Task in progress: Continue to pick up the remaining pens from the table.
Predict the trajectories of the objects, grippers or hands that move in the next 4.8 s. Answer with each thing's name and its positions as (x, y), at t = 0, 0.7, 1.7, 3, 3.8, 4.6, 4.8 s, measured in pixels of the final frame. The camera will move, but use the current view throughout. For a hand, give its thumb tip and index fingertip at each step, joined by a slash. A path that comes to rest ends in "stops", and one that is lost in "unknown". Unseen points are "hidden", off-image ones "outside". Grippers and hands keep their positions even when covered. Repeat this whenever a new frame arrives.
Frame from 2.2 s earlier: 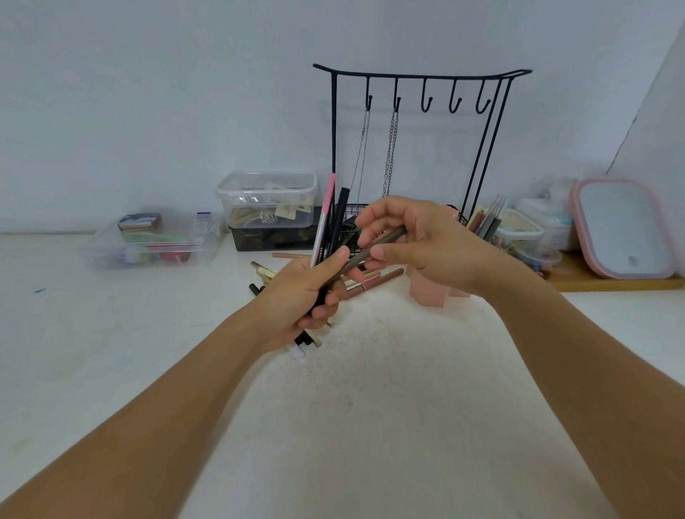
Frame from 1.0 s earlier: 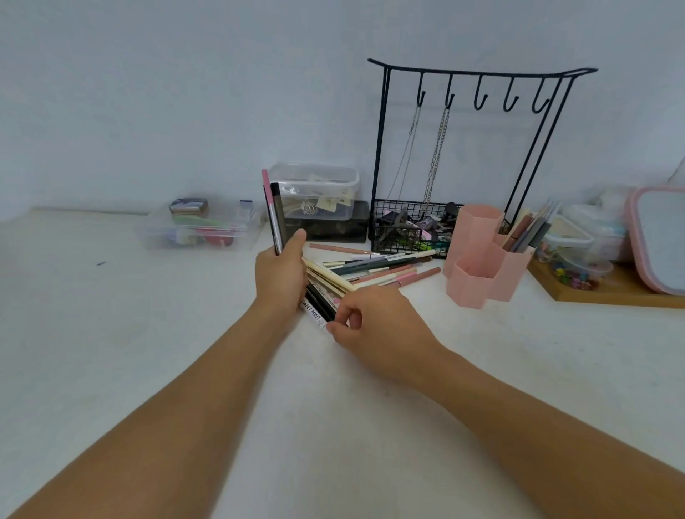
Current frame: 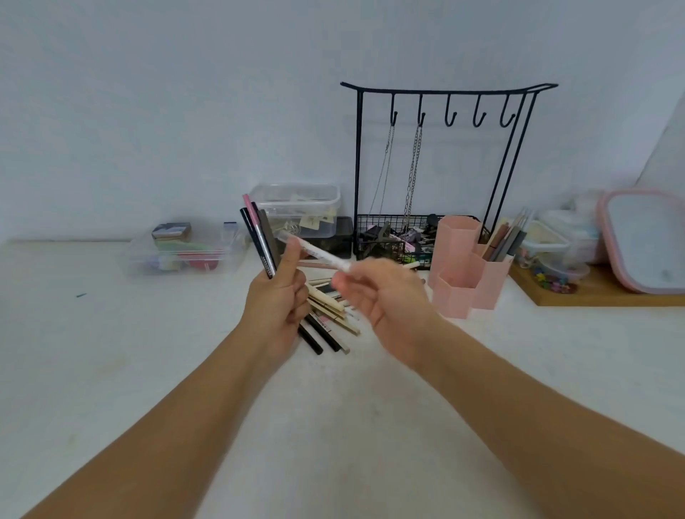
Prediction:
bunch of assorted pens: (268, 257) (246, 264) (288, 269) (285, 270) (291, 269) (297, 264) (311, 264)
gray-brown pen: (272, 246) (252, 255) (296, 258) hidden hidden hidden hidden
white printed pen: (318, 253) hidden hidden (297, 257) (297, 255) hidden hidden
black pen: (307, 337) (298, 329) (301, 254) hidden hidden hidden hidden
black pen: (322, 332) (322, 332) (322, 332) (301, 263) (297, 255) (310, 253) (324, 253)
dusty rose pen: (401, 292) (401, 292) (401, 292) (401, 292) (384, 299) (362, 250) (350, 259)
left hand: (300, 237)/(312, 253) (276, 258)/(266, 280) (332, 269)/(318, 291) (318, 275)/(334, 271) (323, 268)/(331, 279) (330, 257)/(328, 285) (339, 260)/(351, 286)
right hand: (345, 272)/(343, 271) (307, 339)/(323, 347) (319, 302)/(316, 308) (328, 294)/(322, 304) (386, 283)/(375, 278) (365, 253)/(355, 250) (355, 234)/(343, 227)

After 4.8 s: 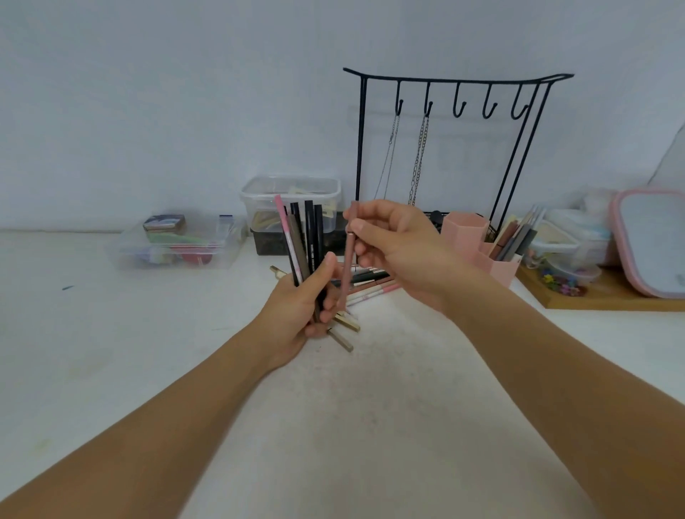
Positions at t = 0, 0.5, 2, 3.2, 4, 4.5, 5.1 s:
bunch of assorted pens: (307, 260) (316, 268) (284, 254) (270, 262) (305, 261) (291, 263) (247, 255)
dusty rose pen: (349, 255) (334, 270) (298, 250) (280, 257) (314, 259) (297, 262) hidden
pink and silver pen: (370, 294) (370, 294) (380, 287) (321, 299) (333, 259) (304, 255) hidden
slim white pen: hidden hidden (338, 305) (338, 305) hidden hidden (306, 286)
left hand: (337, 256)/(350, 284) (356, 278)/(351, 290) (322, 261)/(315, 275) (281, 295)/(287, 283) (350, 286)/(326, 305) (327, 270)/(330, 274) (286, 246)/(275, 274)
right hand: (355, 228)/(343, 221) (337, 250)/(336, 244) (379, 287)/(368, 285) (323, 311)/(322, 304) (332, 247)/(325, 264) (336, 295)/(344, 290) (323, 308)/(324, 316)

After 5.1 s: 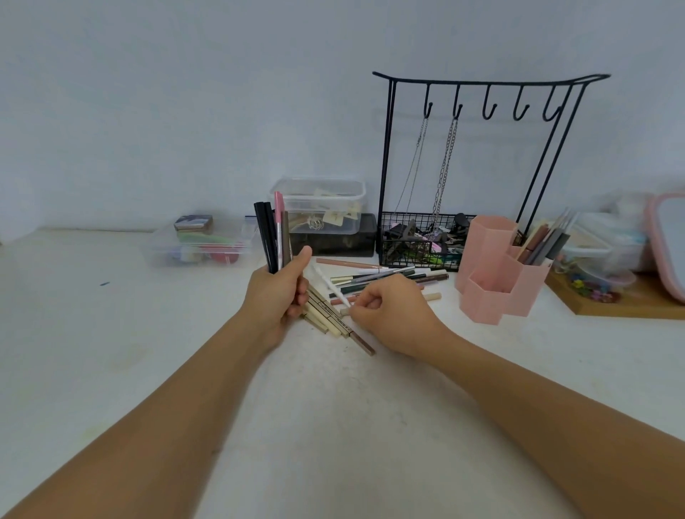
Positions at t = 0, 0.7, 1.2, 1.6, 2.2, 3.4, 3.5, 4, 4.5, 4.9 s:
bunch of assorted pens: (276, 255) (275, 249) (246, 250) (275, 252) (301, 258) (324, 260) (326, 259) (342, 271) (303, 252) (304, 255)
slim white pen: (333, 287) (295, 247) (299, 244) (303, 241) (308, 237) (336, 251) (337, 252) (351, 267) hidden hidden
cream pen: (323, 319) (323, 319) (317, 307) (329, 238) (324, 266) (343, 251) (344, 254) hidden hidden hidden
white pen with beige ends: (428, 297) (428, 297) (428, 297) (428, 297) (428, 297) (363, 262) (362, 262) (360, 269) (322, 240) (323, 243)
long coral pink pen: (338, 301) (338, 301) (338, 301) (338, 301) hidden hidden hidden hidden (373, 296) (381, 283)
left hand: (313, 247)/(303, 274) (313, 248)/(313, 270) (284, 233)/(275, 261) (313, 239)/(304, 264) (355, 268)/(341, 277) (363, 257)/(368, 279) (366, 259)/(367, 287) (383, 298)/(375, 297) (345, 260)/(336, 265) (341, 254)/(332, 263)
right hand: (349, 309)/(350, 316) (326, 326)/(335, 310) (345, 318)/(346, 323) (365, 267)/(363, 266) (337, 305)/(341, 299) (362, 258)/(356, 260) (362, 256)/(357, 259) (360, 261)/(359, 264) (395, 295)/(392, 292) (406, 286)/(405, 292)

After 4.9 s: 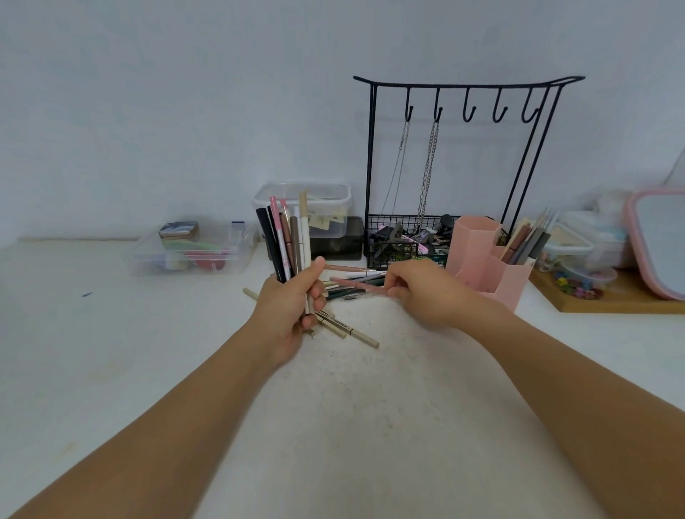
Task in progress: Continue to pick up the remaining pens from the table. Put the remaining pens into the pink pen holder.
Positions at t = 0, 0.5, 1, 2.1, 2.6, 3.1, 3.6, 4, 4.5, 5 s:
bunch of assorted pens: (289, 260) (290, 262) (294, 265) (317, 266) (280, 257) (293, 261) (324, 262) (358, 268) (528, 309) (524, 288)
white pen with beige ends: (306, 248) (308, 250) (312, 255) (326, 255) (289, 242) (304, 248) (339, 247) hidden hidden hidden
long coral pink pen: (366, 287) (357, 298) (376, 326) (376, 326) (358, 309) (377, 304) stops
thin lilac pen: hidden (357, 284) (363, 284) (333, 252) (295, 251) (309, 257) hidden hidden hidden hidden
dark pen with cream cap: hidden hidden (347, 292) (347, 292) (347, 292) (362, 288) (360, 248) hidden hidden hidden
pink pen holder: (486, 270) (486, 270) (486, 270) (486, 270) (486, 270) (486, 270) (486, 270) (486, 270) (486, 270) (471, 268)
left hand: (326, 258)/(317, 267) (328, 259)/(314, 273) (334, 263)/(323, 280) (355, 280)/(350, 286) (324, 262)/(313, 273) (336, 267)/(324, 277) (377, 294)/(352, 292) (374, 306)/(377, 293) (495, 355)/(467, 295) (468, 313)/(479, 306)
right hand: (393, 289)/(392, 294) (371, 298)/(371, 298) (393, 286)/(388, 293) (345, 265)/(344, 266) (365, 301)/(367, 298) (399, 290)/(394, 296) (359, 241)/(350, 236) (336, 281)/(339, 261) (496, 284)/(497, 286) (489, 270)/(495, 267)

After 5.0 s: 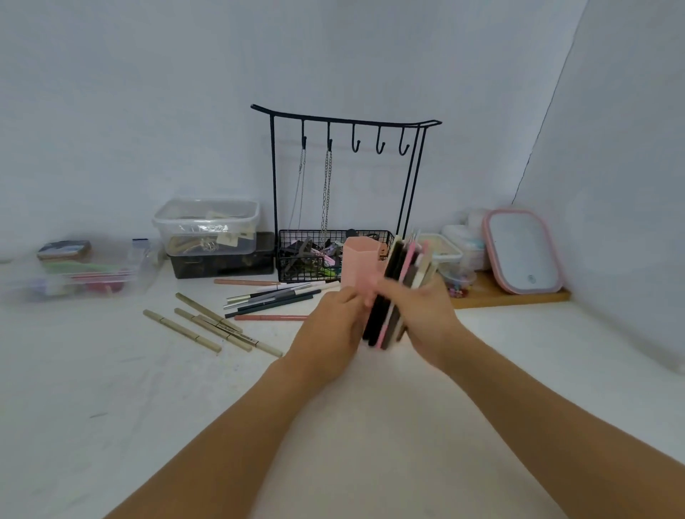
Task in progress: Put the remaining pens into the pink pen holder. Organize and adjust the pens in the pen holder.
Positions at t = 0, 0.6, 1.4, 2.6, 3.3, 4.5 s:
bunch of assorted pens: (396, 294) (385, 212) (375, 238) stops
pink pen holder: (364, 278) (380, 300) (381, 299) (387, 285) stops
dark green pencil: (273, 304) (273, 304) (273, 304) (273, 304) (260, 304) (183, 253)
left hand: (361, 317)/(371, 310) (364, 321)/(380, 313) (370, 319)/(373, 311) (224, 294)/(229, 288) (207, 276)/(212, 277) (183, 264)/(210, 277)
right hand: (369, 281)/(375, 278) (364, 198)/(368, 198) (350, 233)/(389, 198) (296, 314)/(295, 288) (282, 301)/(277, 300) (316, 295)/(309, 292)

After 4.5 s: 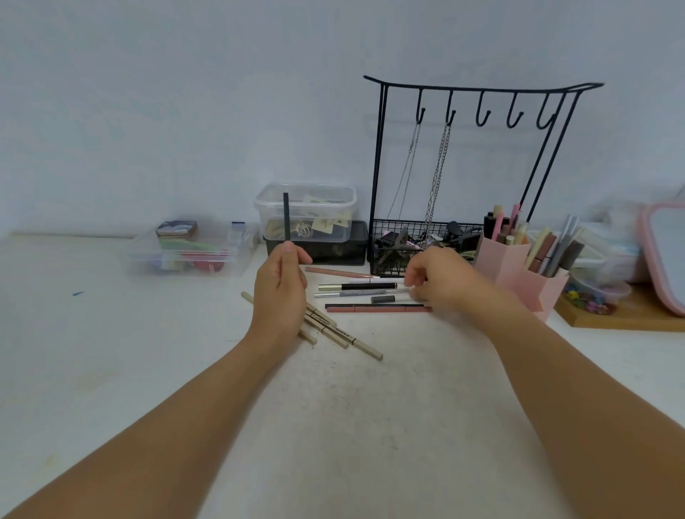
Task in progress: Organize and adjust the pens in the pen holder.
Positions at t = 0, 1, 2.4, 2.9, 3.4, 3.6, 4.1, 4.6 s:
dark green pencil: (287, 235) (325, 236) (298, 234) (277, 234) (279, 234) (276, 232) (285, 227) (294, 234)
white pen with gray cap: (398, 299) (328, 247) (294, 252) (268, 253) (276, 247) hidden hidden hidden
pale lavender pen: (369, 292) hidden (308, 254) (265, 247) (271, 249) (272, 246) (274, 246) (282, 248)
peach pencil: (339, 273) (339, 273) (339, 273) (339, 273) (354, 276) (349, 259) (283, 244) (271, 232)
left hand: (284, 247)/(309, 263) (332, 263)/(340, 275) (332, 243)/(333, 258) (292, 243)/(296, 274) (295, 246)/(301, 273) (302, 245)/(305, 267) (312, 243)/(316, 264) (307, 256)/(320, 267)
right hand: (415, 292)/(408, 288) (340, 259)/(337, 257) (317, 282)/(311, 281) (358, 289)/(349, 281) (382, 287)/(373, 284) (381, 269)/(369, 268) (304, 286)/(306, 277) (384, 293)/(383, 291)

